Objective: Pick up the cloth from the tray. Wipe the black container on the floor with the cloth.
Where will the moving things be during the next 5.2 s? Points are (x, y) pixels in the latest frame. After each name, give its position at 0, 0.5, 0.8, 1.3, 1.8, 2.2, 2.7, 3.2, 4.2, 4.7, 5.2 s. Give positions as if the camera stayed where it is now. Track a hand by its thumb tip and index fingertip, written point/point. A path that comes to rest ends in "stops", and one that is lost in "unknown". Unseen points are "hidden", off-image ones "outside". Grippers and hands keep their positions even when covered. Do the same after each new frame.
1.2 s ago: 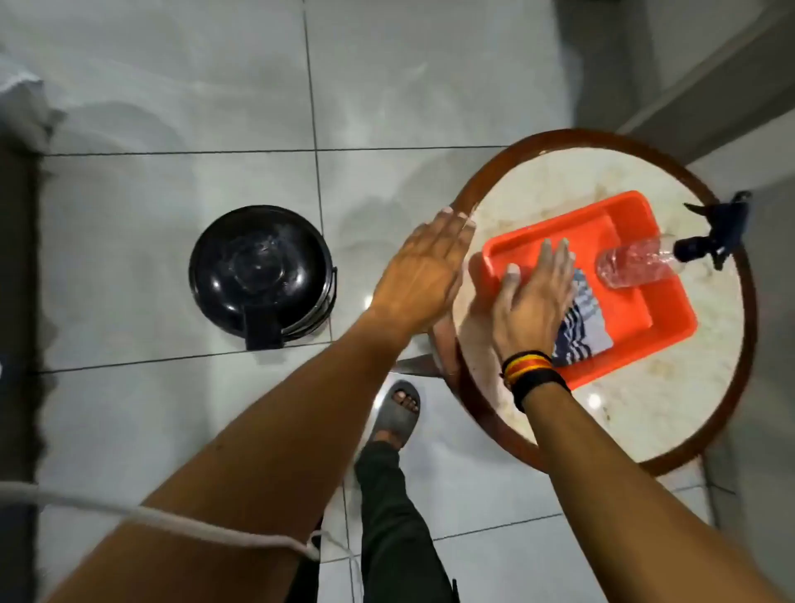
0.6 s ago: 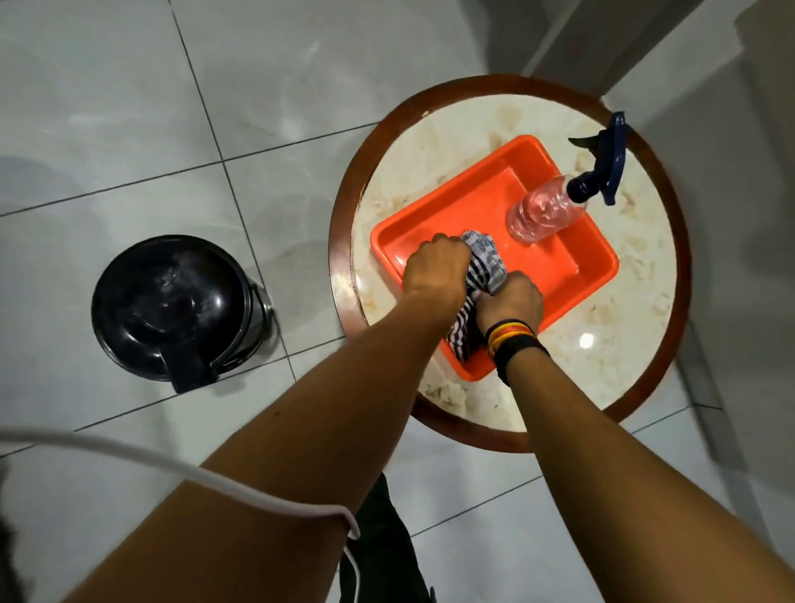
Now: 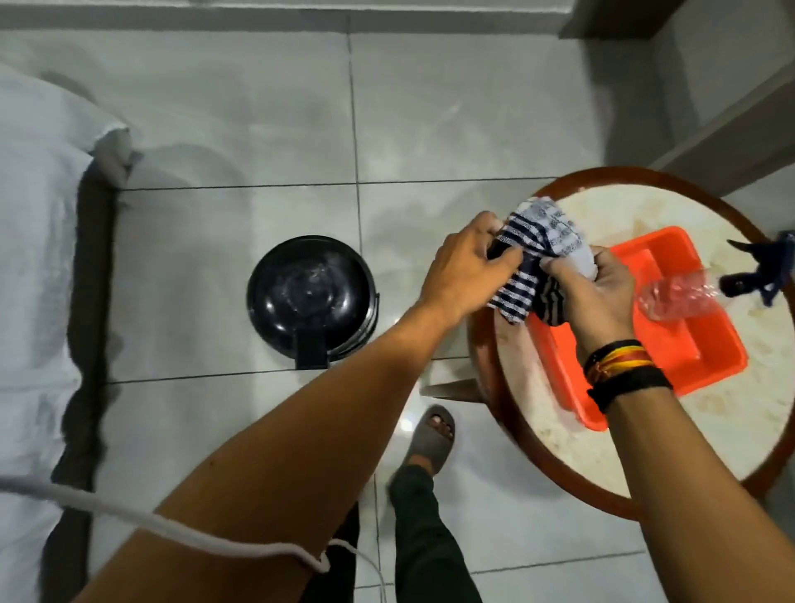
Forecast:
black and white striped cloth: (539, 259) (323, 304) (321, 296) (329, 272) (271, 256) (324, 277) (311, 262) (310, 264) (343, 292) (309, 314) (296, 316)
left hand: (518, 248)/(506, 244) (319, 305)/(315, 302) (294, 309)/(274, 283) (323, 317)/(259, 284) (317, 316)/(257, 284) (323, 320)/(260, 283) (323, 319)/(260, 283) (324, 320)/(261, 282) (292, 275)/(269, 243) (299, 272)/(293, 238) (299, 270)/(292, 237)
right hand: (548, 266)/(560, 256) (348, 291)/(352, 283) (338, 291)/(365, 265) (326, 280)/(350, 262) (260, 274)/(256, 260) (324, 292)/(326, 269) (302, 267)/(305, 245) (302, 269)/(312, 245) (345, 300)/(352, 276) (289, 325)/(304, 297) (301, 354)/(276, 335)

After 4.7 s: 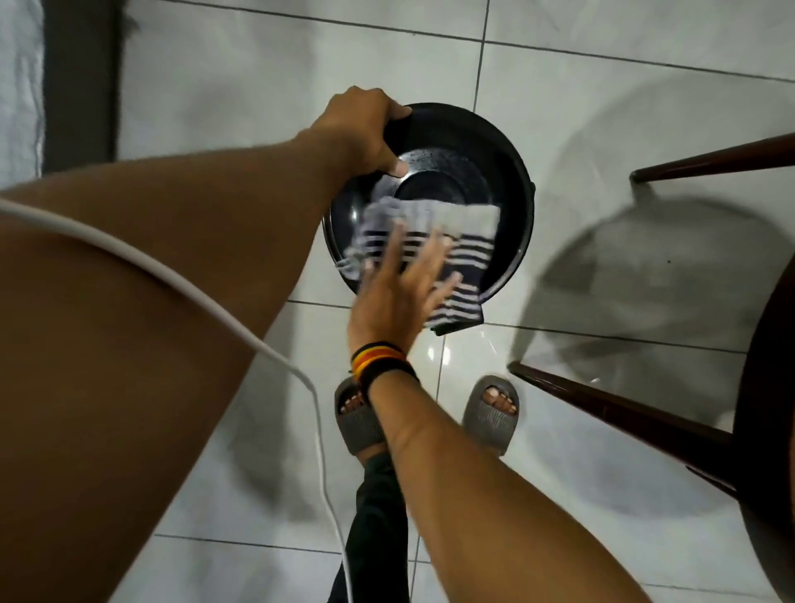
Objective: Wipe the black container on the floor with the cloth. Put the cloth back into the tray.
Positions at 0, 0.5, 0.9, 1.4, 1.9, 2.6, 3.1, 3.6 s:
black and white striped cloth: (425, 259) (398, 256) (438, 263) (466, 248) (483, 212) (502, 234) (501, 245) (600, 251)
left hand: (409, 173)/(403, 107) (408, 169)/(402, 104) (410, 170)/(401, 105) (414, 170)/(400, 104) (412, 169)/(400, 129) (470, 210)/(472, 212) (481, 253)/(439, 242) (582, 243)/(570, 235)
right hand: (377, 264)/(410, 221) (390, 316)/(353, 277) (436, 317)/(399, 287) (450, 301)/(430, 255) (471, 204)/(496, 165) (504, 238)/(530, 247) (519, 250)/(534, 247) (599, 262)/(615, 253)

